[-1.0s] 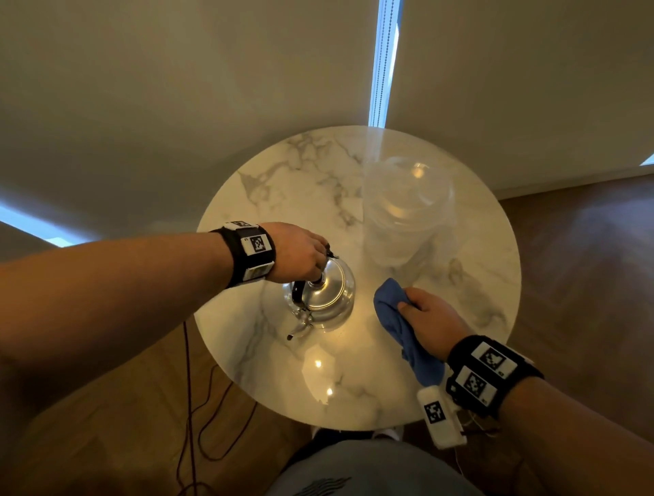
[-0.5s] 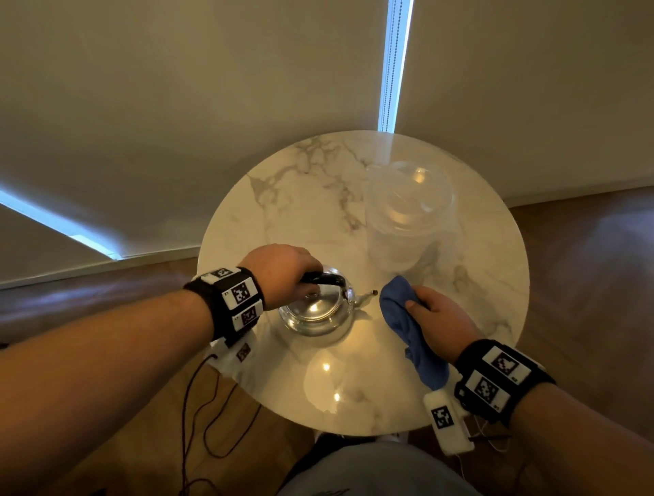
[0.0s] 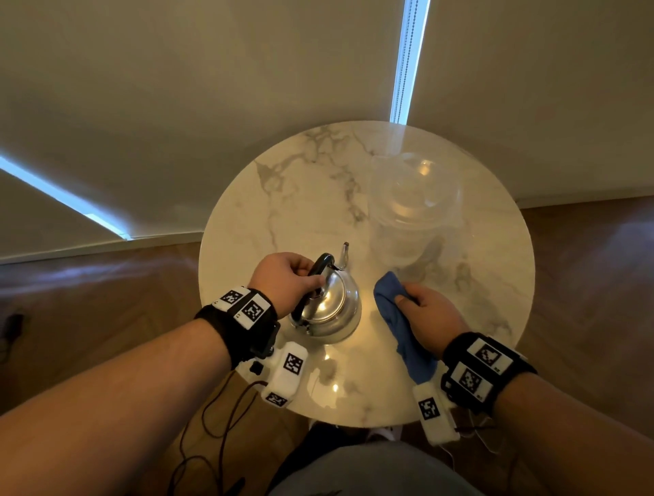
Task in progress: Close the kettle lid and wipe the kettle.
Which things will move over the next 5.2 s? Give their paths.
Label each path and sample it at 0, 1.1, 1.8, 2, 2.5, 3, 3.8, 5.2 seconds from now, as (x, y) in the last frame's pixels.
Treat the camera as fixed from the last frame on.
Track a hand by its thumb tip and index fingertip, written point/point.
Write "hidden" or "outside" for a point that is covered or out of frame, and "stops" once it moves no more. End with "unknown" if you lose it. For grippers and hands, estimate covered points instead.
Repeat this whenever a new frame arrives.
blue cloth: (402, 325) (343, 276) (367, 325) (351, 262) (343, 360) (336, 353) (358, 273) (399, 308)
left hand: (325, 279)/(320, 274) (319, 329)/(321, 281) (320, 325)/(317, 285) (322, 325)/(317, 287) (325, 325)/(316, 288) (324, 327)/(315, 288) (322, 325)/(319, 285) (304, 267)/(315, 270)
right hand: (398, 295)/(390, 302) (349, 278)/(338, 265) (374, 301)/(369, 290) (359, 271)/(349, 275) (344, 337)/(340, 327) (350, 339)/(350, 332) (359, 269)/(351, 280) (387, 284)/(388, 276)

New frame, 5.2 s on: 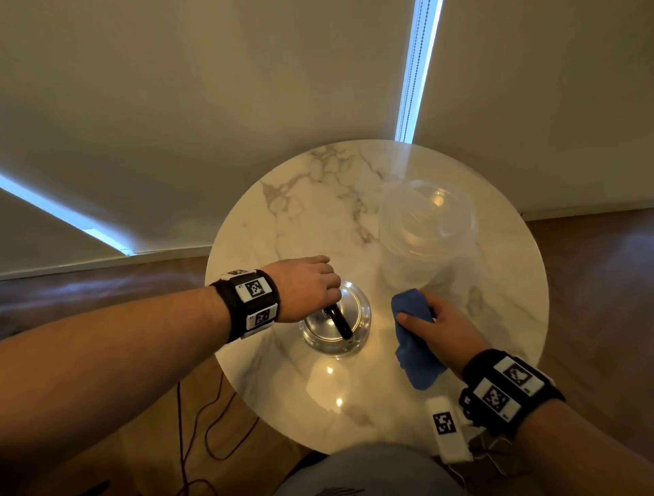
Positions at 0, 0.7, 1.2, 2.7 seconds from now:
small steel kettle with black handle: (335, 318) (334, 265) (329, 261) (329, 261)
blue cloth: (414, 341) (408, 339) (406, 341) (487, 346)
left hand: (315, 297)/(326, 300) (327, 240)/(327, 234) (408, 316)/(402, 312) (459, 395)/(466, 364)
right hand: (400, 315)/(402, 306) (405, 301)/(402, 306) (393, 331)/(425, 263) (505, 391)/(495, 375)

